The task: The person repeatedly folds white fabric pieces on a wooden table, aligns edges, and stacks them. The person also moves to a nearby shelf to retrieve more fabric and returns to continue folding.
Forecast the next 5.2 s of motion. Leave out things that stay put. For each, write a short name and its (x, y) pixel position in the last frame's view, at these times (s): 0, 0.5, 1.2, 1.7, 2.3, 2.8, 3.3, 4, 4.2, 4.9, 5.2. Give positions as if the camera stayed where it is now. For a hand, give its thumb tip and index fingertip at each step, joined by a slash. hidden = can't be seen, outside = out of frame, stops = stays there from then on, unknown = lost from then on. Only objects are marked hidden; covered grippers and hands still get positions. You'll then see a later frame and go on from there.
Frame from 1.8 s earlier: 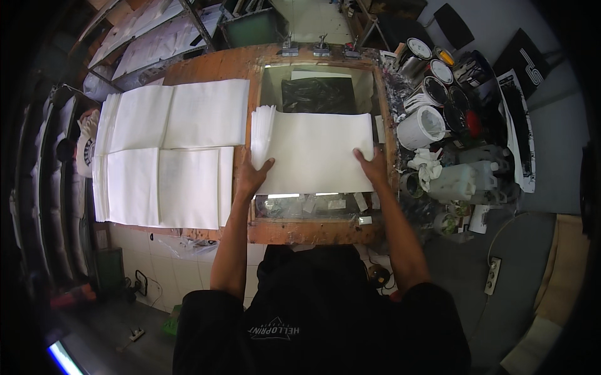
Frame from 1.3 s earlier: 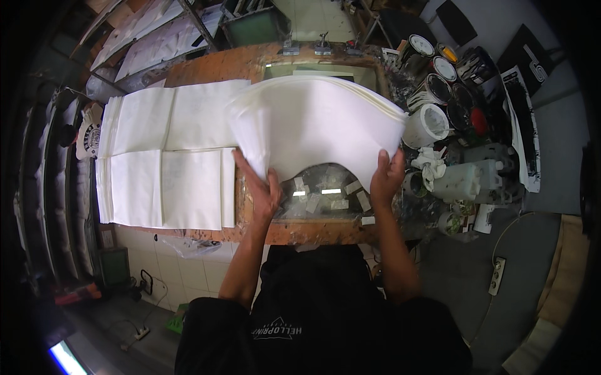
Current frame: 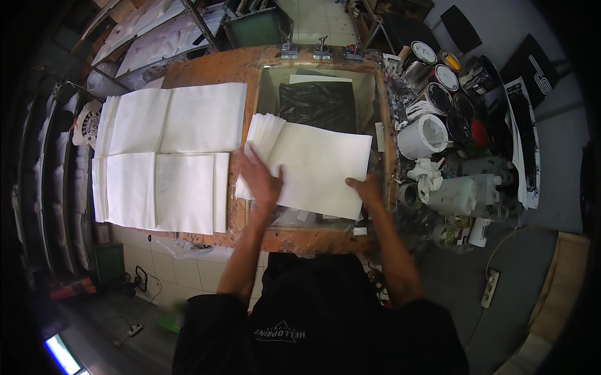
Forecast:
stack of white fabric pieces: (308, 169) (307, 171) (312, 163) (319, 159) (196, 261) (165, 285) (118, 251) (91, 215) (85, 199) hidden hidden
left hand: (280, 164)/(252, 142) (289, 158)/(282, 138) (268, 172)/(243, 156) (269, 163)/(253, 153) (190, 286)/(180, 284) (173, 306)/(171, 313) (121, 271)/(122, 278) (88, 227)/(89, 232) (81, 213)/(83, 217) (75, 203)/(77, 208) (77, 203)/(78, 208)
right hand: (347, 180)/(351, 178) (345, 185)/(348, 185) (349, 178)/(357, 176) (362, 169)/(369, 164) (219, 248)/(217, 238) (164, 265)/(165, 258) (116, 233)/(119, 226) (95, 199)/(97, 195) (89, 181)/(90, 179) (82, 170)/(83, 166) (87, 172)/(86, 168)

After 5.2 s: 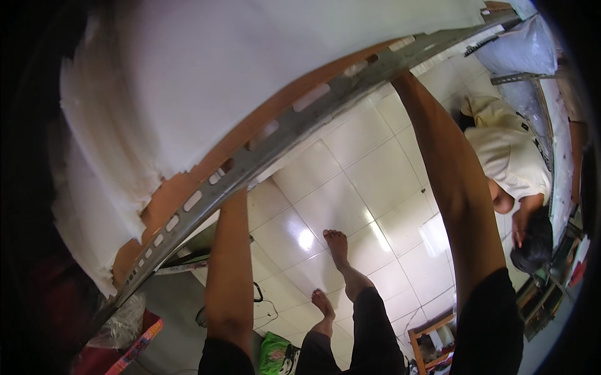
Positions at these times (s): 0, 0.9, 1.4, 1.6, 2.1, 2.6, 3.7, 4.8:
left hand: (237, 121)/(215, 119) (142, 314)/(134, 305) unknown
right hand: (361, 58)/(367, 44) (375, 288)/(383, 274) (352, 300)/(361, 287) (364, 299)/(366, 293) (380, 270)/(385, 269) (358, 284)/(369, 278) (403, 308)/(408, 296) unknown

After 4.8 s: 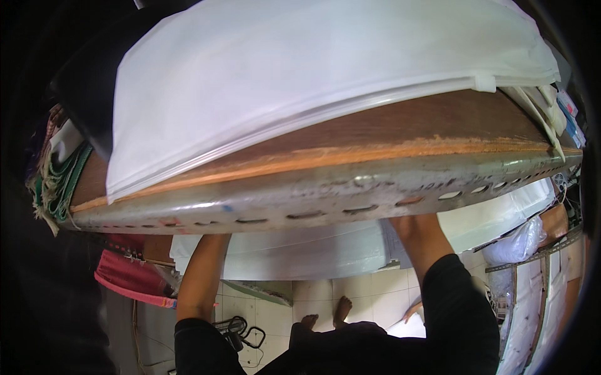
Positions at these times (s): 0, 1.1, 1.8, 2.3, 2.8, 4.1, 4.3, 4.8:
left hand: (268, 174)/(266, 159) (349, 337)/(364, 342) unknown
right hand: (372, 175)/(373, 166) outside unknown

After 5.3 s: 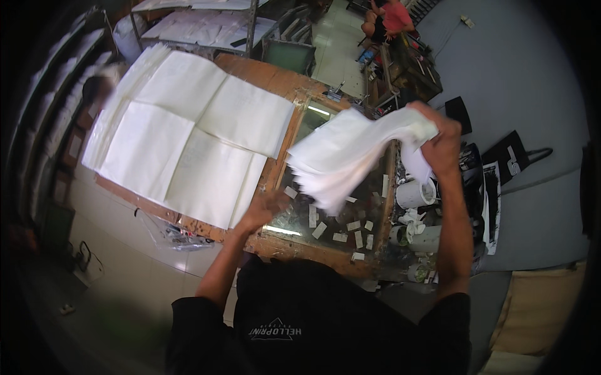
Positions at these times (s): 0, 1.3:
stack of white fabric pieces: (362, 150) (394, 81)
left hand: (285, 208)/(287, 193) (401, 201)/(385, 160)
right hand: (416, 124)/(411, 105) (450, 43)/(446, 25)

